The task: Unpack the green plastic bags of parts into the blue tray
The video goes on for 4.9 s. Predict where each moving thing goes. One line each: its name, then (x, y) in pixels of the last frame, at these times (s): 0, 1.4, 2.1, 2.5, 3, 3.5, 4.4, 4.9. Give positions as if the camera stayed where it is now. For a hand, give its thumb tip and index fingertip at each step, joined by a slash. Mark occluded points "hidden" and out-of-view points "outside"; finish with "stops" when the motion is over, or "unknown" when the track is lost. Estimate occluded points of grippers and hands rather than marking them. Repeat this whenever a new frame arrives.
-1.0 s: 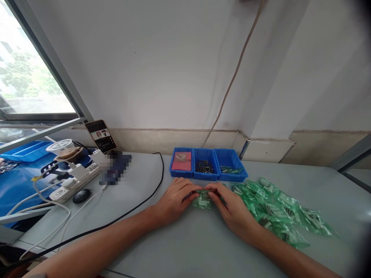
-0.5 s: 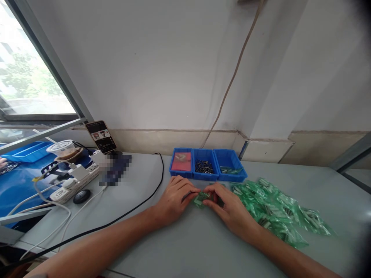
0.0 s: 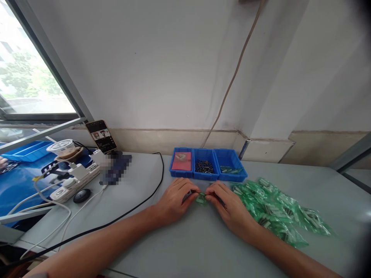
left hand: (197, 194)/(199, 194) (197, 197)/(206, 188) (195, 194)/(203, 189) (196, 195)/(202, 193) (197, 196)/(200, 195) (196, 194)/(197, 198) (196, 192)/(187, 201) (194, 194)/(201, 187)

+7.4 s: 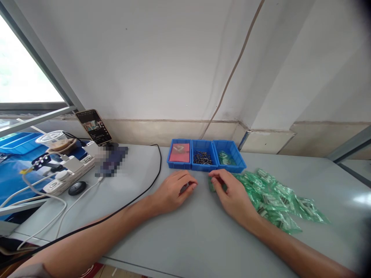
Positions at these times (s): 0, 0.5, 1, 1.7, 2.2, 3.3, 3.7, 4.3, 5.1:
small green bag of parts: (214, 184) (214, 185) (211, 187) (201, 184) (198, 189) (201, 182) (199, 182) stops
left hand: (194, 185)/(196, 186) (195, 186)/(196, 186) (195, 186)/(197, 187) (196, 186)/(193, 190) (197, 184)/(192, 190) (197, 185)/(193, 187) (196, 183)/(192, 187) (199, 186)/(189, 190) (200, 188)/(188, 192)
right hand: (213, 179)/(209, 178) (210, 186)/(207, 182) (210, 191)/(204, 183) (205, 188)/(202, 180) (201, 188)/(204, 192) (204, 186)/(206, 190) (202, 188)/(210, 194) (204, 187)/(211, 194) (203, 187)/(207, 193)

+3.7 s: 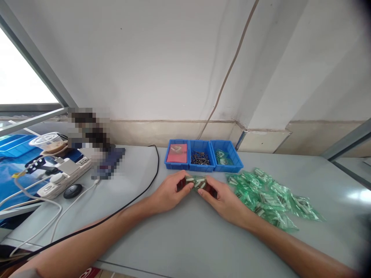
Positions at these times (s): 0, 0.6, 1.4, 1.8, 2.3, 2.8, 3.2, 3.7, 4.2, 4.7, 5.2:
small green bag of parts: (197, 182) (196, 181) (195, 183) (192, 183) (196, 186) (226, 158) (223, 157) (223, 157) (223, 157) hidden hidden
pile of green bags: (268, 197) (268, 197) (268, 197) (268, 197) (268, 197) (268, 197) (268, 197) (261, 199) (217, 213) (208, 206) (210, 204)
left hand: (194, 184)/(190, 188) (196, 187)/(187, 191) (197, 188)/(185, 193) (195, 187)/(186, 192) (196, 185)/(191, 197) (193, 179)/(192, 191) (194, 183)/(191, 194) (195, 188)/(193, 196) (205, 223)/(207, 190) (196, 186)/(190, 184) (193, 184)/(191, 184)
right hand: (200, 189)/(208, 195) (201, 187)/(209, 194) (200, 187)/(205, 193) (206, 185)/(200, 186) (205, 186)/(202, 187) (233, 161)/(226, 169) (216, 175)/(213, 171) (258, 210)/(251, 180) (216, 221)/(205, 193) (203, 182)/(197, 186) (210, 174)/(205, 178)

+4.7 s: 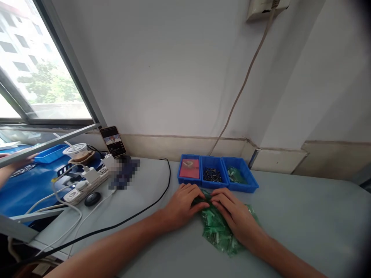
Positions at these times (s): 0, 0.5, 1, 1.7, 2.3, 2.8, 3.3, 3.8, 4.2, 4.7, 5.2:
left hand: (208, 204)/(202, 201) (206, 201)/(203, 201) (202, 194)/(202, 196) (207, 205)/(207, 203) (203, 198)/(199, 201) (203, 197)/(196, 202) (203, 196)/(198, 201) (206, 201)/(205, 198) (208, 206)/(208, 202) stops
right hand: (216, 200)/(210, 204) (223, 192)/(218, 196) (219, 195)/(215, 198) (209, 209)/(208, 204) (218, 200)/(218, 206) (216, 200)/(218, 204) (215, 199)/(218, 203) (214, 199)/(214, 197) (216, 202)/(216, 205) (214, 204)/(217, 210) (214, 206)/(213, 204)

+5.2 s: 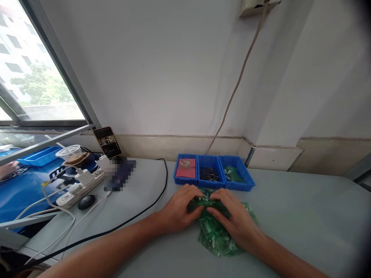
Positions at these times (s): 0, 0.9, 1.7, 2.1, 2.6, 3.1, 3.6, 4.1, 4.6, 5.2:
left hand: (203, 207)/(205, 203) (202, 205)/(207, 190) (200, 195)/(192, 204) (198, 194)/(191, 204) (197, 199)/(196, 182) (197, 197)/(200, 185) (198, 199)/(202, 190) (200, 203)/(206, 194) (200, 200)/(203, 201) (198, 196)/(196, 203)
right hand: (211, 207)/(210, 204) (217, 199)/(212, 194) (217, 209)/(209, 209) (215, 213)/(206, 213) (223, 204)/(213, 202) (225, 204)/(212, 197) (222, 203)/(210, 199) (223, 196)/(221, 190) (222, 201)/(212, 199) (217, 206)/(209, 203)

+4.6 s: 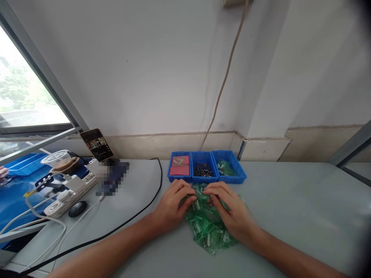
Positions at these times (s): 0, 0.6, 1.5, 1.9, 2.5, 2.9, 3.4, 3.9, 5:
handful of green bags: (199, 197) (199, 198) (199, 194) (204, 197) (228, 170) (225, 167) stops
left hand: (193, 196)/(196, 197) (191, 192)/(189, 200) (193, 192)/(185, 203) (194, 199)/(201, 191) (200, 204)/(198, 189) (197, 200)/(199, 191) (197, 198)/(193, 192) (192, 193)/(199, 195) (197, 201)/(196, 205)
right hand: (214, 196)/(204, 195) (209, 201)/(201, 198) (210, 202)/(202, 186) (211, 193)/(214, 203) (232, 172)/(232, 185) (220, 182)/(216, 181) (209, 209)/(197, 210) (211, 198)/(207, 202) (208, 198)/(206, 203)

